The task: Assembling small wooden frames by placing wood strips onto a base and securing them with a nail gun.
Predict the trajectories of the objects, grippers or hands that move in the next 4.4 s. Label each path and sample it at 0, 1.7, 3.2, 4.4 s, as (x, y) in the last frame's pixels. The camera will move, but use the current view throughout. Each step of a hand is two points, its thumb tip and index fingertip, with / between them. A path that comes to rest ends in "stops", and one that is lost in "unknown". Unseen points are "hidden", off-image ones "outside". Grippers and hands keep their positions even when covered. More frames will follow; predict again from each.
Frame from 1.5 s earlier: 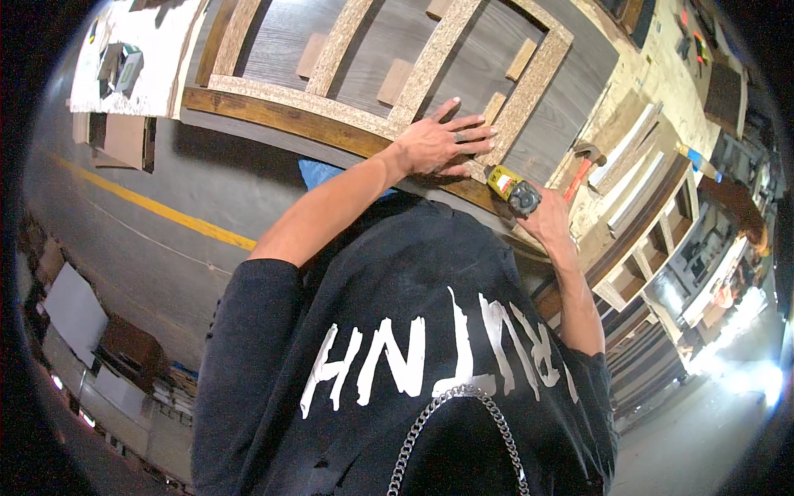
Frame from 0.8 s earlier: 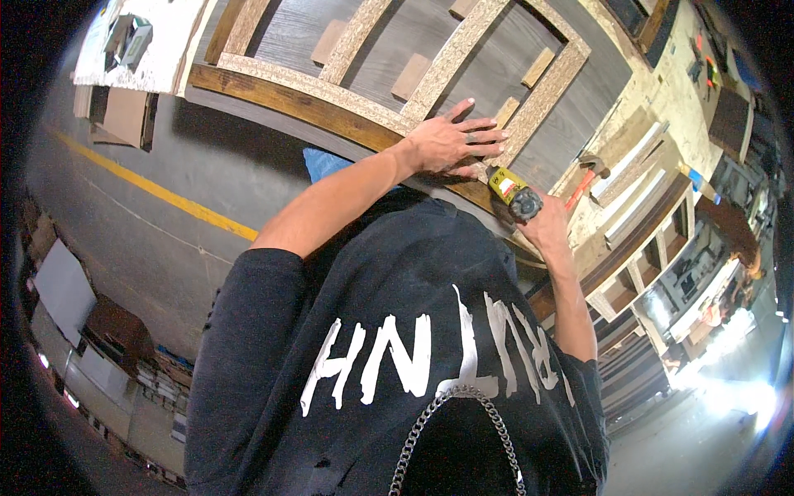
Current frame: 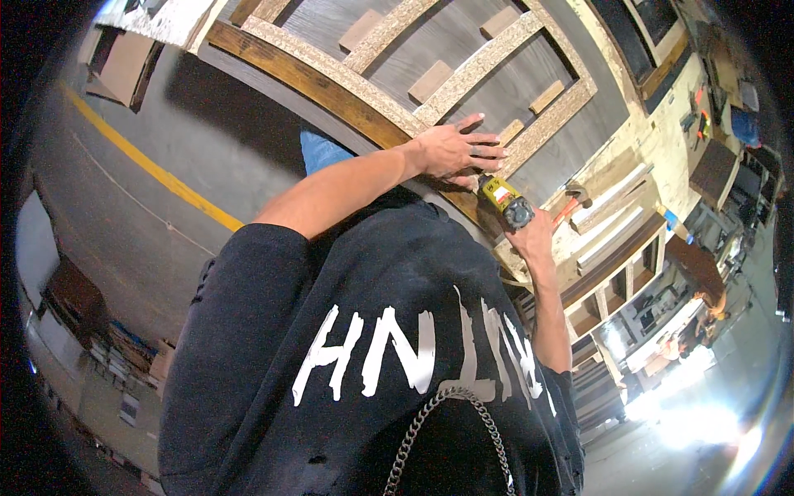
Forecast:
yellow-green nail gun: (506, 202) (558, 175) (567, 183) (567, 183)
right hand: (502, 220)/(510, 202) (536, 175)/(561, 178) (531, 125)/(557, 133) (515, 117)/(530, 135)

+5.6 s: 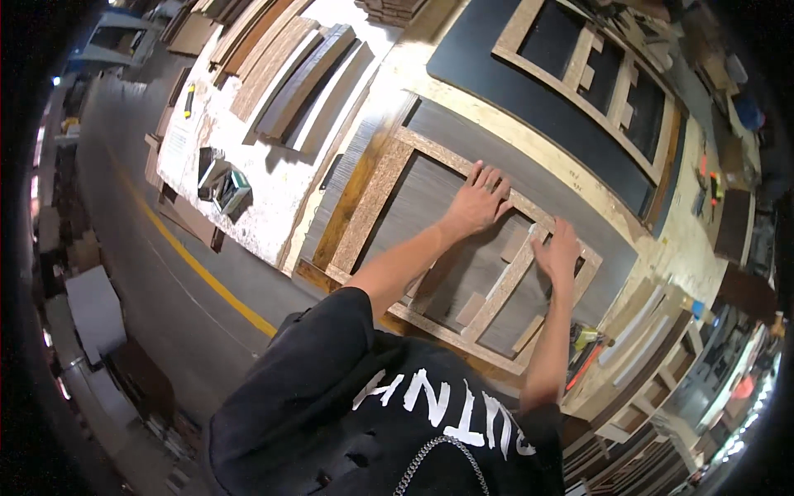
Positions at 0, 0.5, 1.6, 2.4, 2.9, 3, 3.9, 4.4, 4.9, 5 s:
left hand: (510, 202)/(505, 180) (456, 155)/(446, 150) (492, 205)/(497, 176) (523, 246)/(533, 217) (526, 253)/(535, 211) (523, 250)/(533, 209) (525, 252)/(534, 205) (527, 250)/(534, 199) stops
right hand: (534, 240)/(555, 217) (529, 245)/(559, 220) (528, 249)/(550, 215) (528, 245)/(547, 213) (524, 250)/(549, 218) (539, 246)/(566, 223) (544, 300)/(558, 316) (539, 320)/(550, 336) (524, 327)/(535, 343) (535, 331)/(540, 345)

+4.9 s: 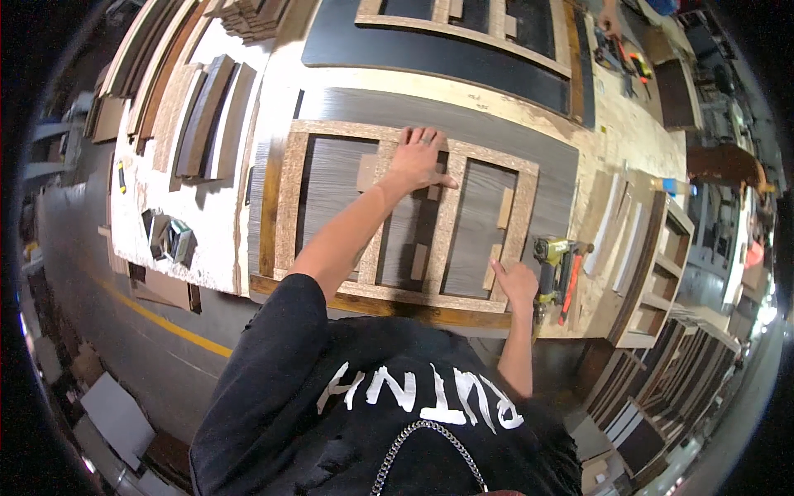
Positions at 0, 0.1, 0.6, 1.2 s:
right hand: (491, 262)/(511, 275) (504, 263)/(518, 276) (530, 265)/(561, 254) (532, 260)/(561, 254)

